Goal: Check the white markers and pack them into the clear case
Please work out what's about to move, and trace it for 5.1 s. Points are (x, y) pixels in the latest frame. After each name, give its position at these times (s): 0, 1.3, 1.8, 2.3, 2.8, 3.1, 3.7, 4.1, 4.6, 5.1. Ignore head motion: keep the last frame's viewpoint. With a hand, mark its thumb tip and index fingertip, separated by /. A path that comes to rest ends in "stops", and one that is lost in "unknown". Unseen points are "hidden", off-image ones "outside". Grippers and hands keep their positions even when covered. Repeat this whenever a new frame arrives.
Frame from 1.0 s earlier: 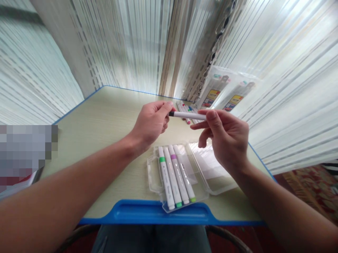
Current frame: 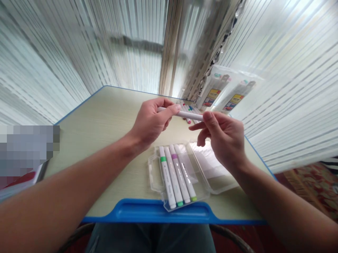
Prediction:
white marker with black band: (186, 115) (192, 114) (190, 115) (193, 117) (194, 119) (193, 120) (194, 124) (194, 125) stops
left hand: (183, 108)/(179, 112) (183, 101)/(176, 114) (177, 102)/(177, 109) (191, 109)/(185, 116) (204, 120)/(194, 116) (201, 119)/(189, 119) (197, 124)/(194, 126) (198, 126)/(194, 127) (196, 125)/(192, 127) (196, 125)/(191, 129)
right hand: (205, 111)/(198, 123) (200, 117)/(198, 117) (198, 118)/(198, 115) (201, 117)/(197, 119) (202, 115)/(199, 117) (193, 123)/(193, 119) (195, 123)/(193, 121) (194, 124)/(192, 123) (193, 125)/(191, 125) (190, 127)/(189, 127)

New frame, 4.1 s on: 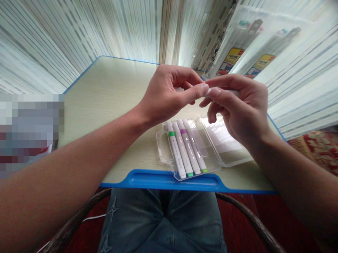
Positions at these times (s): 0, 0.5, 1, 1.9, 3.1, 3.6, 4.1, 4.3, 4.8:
white marker with black band: (208, 92) (207, 93) (205, 95) (204, 99) (199, 105) (208, 83) (203, 79) (203, 76) (204, 71)
left hand: (213, 92)/(207, 94) (211, 91)/(205, 95) (210, 92)/(203, 98) (206, 94)/(201, 101) (205, 99)/(196, 107) (208, 76)/(198, 85) (198, 75)/(196, 76) (194, 70)/(193, 74) (181, 57)/(187, 69)
right hand: (208, 90)/(205, 90) (207, 91)/(203, 93) (203, 93)/(201, 95) (200, 96)/(199, 99) (188, 112)/(193, 116) (216, 77)/(216, 84) (222, 76)/(222, 81) (224, 77)/(221, 77) (237, 61)/(220, 75)

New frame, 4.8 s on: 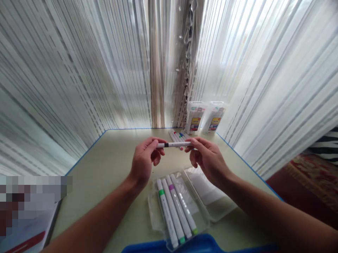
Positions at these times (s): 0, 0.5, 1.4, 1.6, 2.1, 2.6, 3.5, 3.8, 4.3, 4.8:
white marker with black band: (176, 144) (173, 144) (172, 141) (172, 142) (173, 143) (174, 143) (176, 144) (175, 144) (175, 145) (171, 162)
left hand: (160, 140)/(166, 143) (156, 140)/(159, 144) (163, 146)/(161, 142) (163, 147)/(160, 143) (165, 145)/(163, 144) (161, 142)/(161, 144) (165, 145)/(163, 145) (164, 142)/(163, 145) (164, 144)/(163, 146) (173, 152)/(172, 160)
right hand: (191, 139)/(187, 143) (192, 137)/(189, 142) (188, 140)/(186, 139) (187, 141)/(186, 140) (188, 140)/(188, 144) (189, 139)/(189, 143) (190, 137)/(190, 144) (186, 142)/(186, 144) (185, 141)/(186, 146) (178, 154)/(183, 167)

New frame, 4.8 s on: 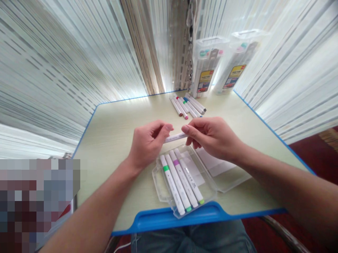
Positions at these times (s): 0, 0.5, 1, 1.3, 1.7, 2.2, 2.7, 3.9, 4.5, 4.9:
white marker with black band: (172, 138) (161, 156) (162, 151) (163, 139) (175, 117) (170, 119) (170, 128) (176, 134) stops
left hand: (173, 126)/(173, 134) (160, 116)/(161, 123) (153, 110)/(150, 120) (150, 109)/(151, 121) (156, 116)/(159, 118) (152, 115)/(152, 114) (152, 115)/(156, 114) (161, 116)/(163, 116) (163, 114)/(158, 118) (157, 114)/(162, 120)
right hand: (179, 130)/(187, 142) (183, 120)/(185, 134) (175, 184)/(165, 151) (177, 150)/(170, 144) (190, 110)/(184, 116) (183, 124)/(182, 124) (178, 139)/(179, 136) (179, 152)/(178, 143) (182, 148)/(175, 136) (186, 146)/(179, 138)

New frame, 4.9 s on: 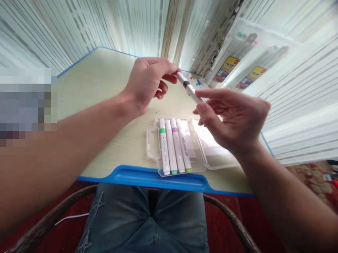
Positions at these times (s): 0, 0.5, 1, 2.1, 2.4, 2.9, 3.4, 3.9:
white marker with black band: (194, 95) (197, 97) (193, 98) (228, 129) (210, 143) (197, 144) (193, 148) (192, 145)
left hand: (180, 66)/(182, 76) (184, 78)/(185, 86) (189, 72)/(184, 71) (195, 92)/(190, 101) (193, 100)/(187, 108) (191, 107)/(186, 113) (183, 123)/(186, 131) unknown
right hand: (201, 106)/(196, 98) (206, 105)/(199, 106) (192, 115)/(191, 92) (238, 144)/(227, 127) (217, 151)/(204, 139) (202, 151)/(193, 138) (192, 151)/(186, 136) (198, 161)/(188, 147)

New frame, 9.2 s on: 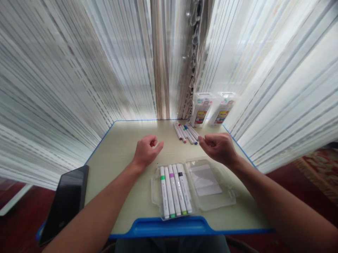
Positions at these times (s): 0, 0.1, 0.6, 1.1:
right hand: (200, 138)/(216, 148) (198, 141)/(213, 150) (195, 142)/(205, 149) (193, 143)/(195, 146)

